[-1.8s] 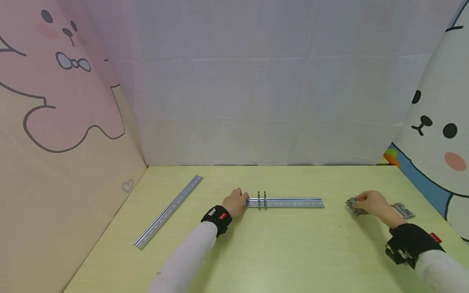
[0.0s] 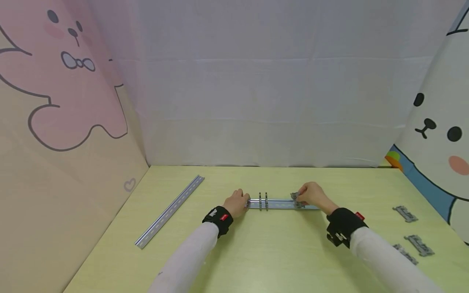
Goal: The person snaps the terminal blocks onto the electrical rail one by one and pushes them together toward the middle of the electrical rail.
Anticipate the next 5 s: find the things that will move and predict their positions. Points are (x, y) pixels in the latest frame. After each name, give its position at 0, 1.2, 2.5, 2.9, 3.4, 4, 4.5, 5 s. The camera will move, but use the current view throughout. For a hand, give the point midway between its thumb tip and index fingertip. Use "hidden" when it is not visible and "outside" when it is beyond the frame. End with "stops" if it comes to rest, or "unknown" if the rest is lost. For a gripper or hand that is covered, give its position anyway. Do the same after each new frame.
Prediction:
gray terminal block: (298, 199) (291, 197) (281, 199) (276, 202) (274, 202) (272, 202) hidden hidden
right hand: (297, 198) (294, 197) (279, 197) (275, 199) (273, 197) (274, 195) (271, 196) (270, 193)

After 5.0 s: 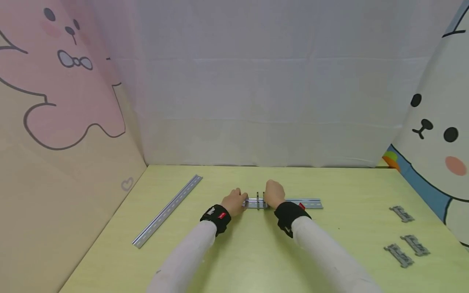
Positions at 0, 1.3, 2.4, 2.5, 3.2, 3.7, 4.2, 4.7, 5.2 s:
left hand: (245, 204) (245, 204) (245, 204) (245, 204) (245, 204) (259, 193) (270, 198) (272, 201) (277, 201)
right hand: (268, 193) (273, 188) (305, 201) (306, 203) stops

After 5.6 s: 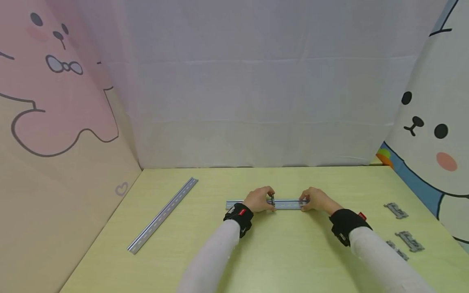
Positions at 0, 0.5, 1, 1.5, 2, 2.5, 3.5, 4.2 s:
gray terminal block: (260, 202) (260, 202) (260, 202) (260, 202) (262, 202) (267, 203) (271, 202) (271, 202)
left hand: (275, 202) (275, 199) (267, 199) (263, 201) (263, 202) (269, 202) (273, 201) (263, 195)

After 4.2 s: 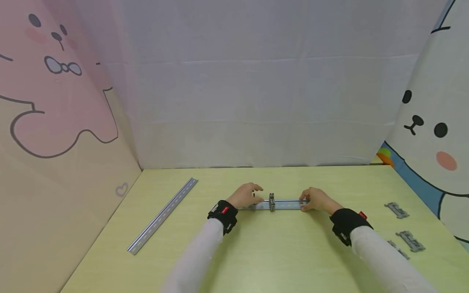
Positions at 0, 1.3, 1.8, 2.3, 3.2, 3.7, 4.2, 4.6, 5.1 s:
gray terminal block: hidden (255, 203) (261, 203) (266, 203) (269, 203) (268, 202) stops
left hand: (263, 195) (256, 201) (262, 201) (266, 201) (268, 201) (268, 200) (248, 205) (241, 207) (240, 203)

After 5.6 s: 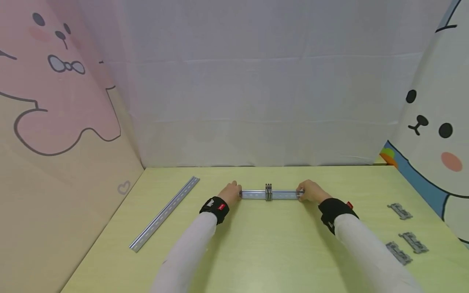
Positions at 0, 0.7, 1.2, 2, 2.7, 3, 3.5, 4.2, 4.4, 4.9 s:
left hand: (240, 196) (239, 192) (240, 191) (240, 188) (219, 192) (203, 195) (182, 199) (171, 213) stops
right hand: (297, 196) (295, 192) (294, 189) (292, 186) (296, 193) (302, 201) (308, 214) (321, 219) (324, 221) (330, 224)

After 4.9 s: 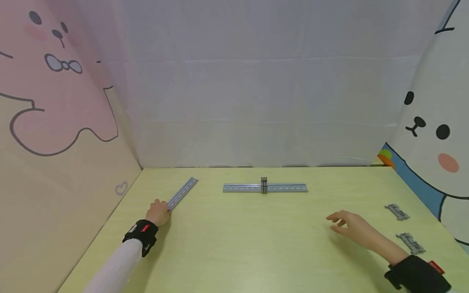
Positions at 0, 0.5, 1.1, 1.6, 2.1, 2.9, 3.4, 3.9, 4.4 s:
silver slotted DIN rail: (164, 212) (165, 211) (181, 205) (200, 205) (223, 210) (253, 220) (258, 225) stops
left hand: (166, 212) (168, 212) (185, 207) (203, 206) (225, 210) (250, 221) (255, 225) stops
right hand: (328, 225) (329, 225) (329, 227) (329, 228) (329, 229) (328, 230) (327, 231) (326, 232) (319, 232)

